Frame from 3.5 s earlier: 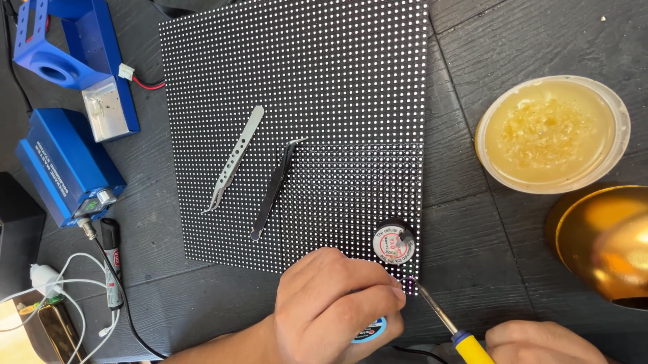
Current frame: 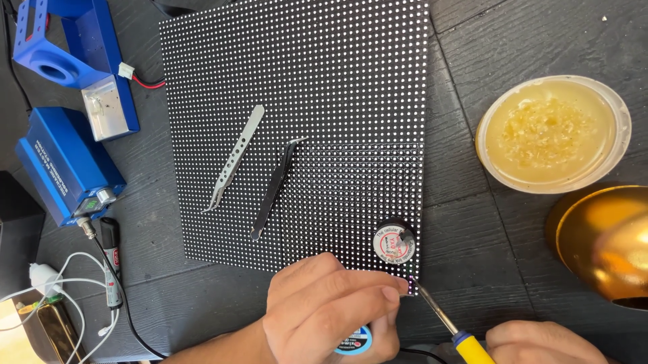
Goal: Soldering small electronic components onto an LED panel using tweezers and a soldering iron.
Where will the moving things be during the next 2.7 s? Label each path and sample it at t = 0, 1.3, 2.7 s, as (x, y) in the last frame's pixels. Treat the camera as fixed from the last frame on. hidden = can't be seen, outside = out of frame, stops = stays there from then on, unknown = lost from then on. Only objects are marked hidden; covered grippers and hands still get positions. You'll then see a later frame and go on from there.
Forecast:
blue solder wire spool: (353, 340) (356, 332) (369, 330)

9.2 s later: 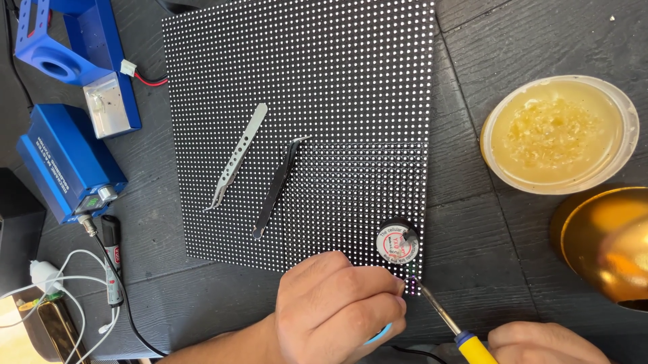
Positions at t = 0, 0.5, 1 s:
blue solder wire spool: (378, 334) (372, 333) (364, 335)

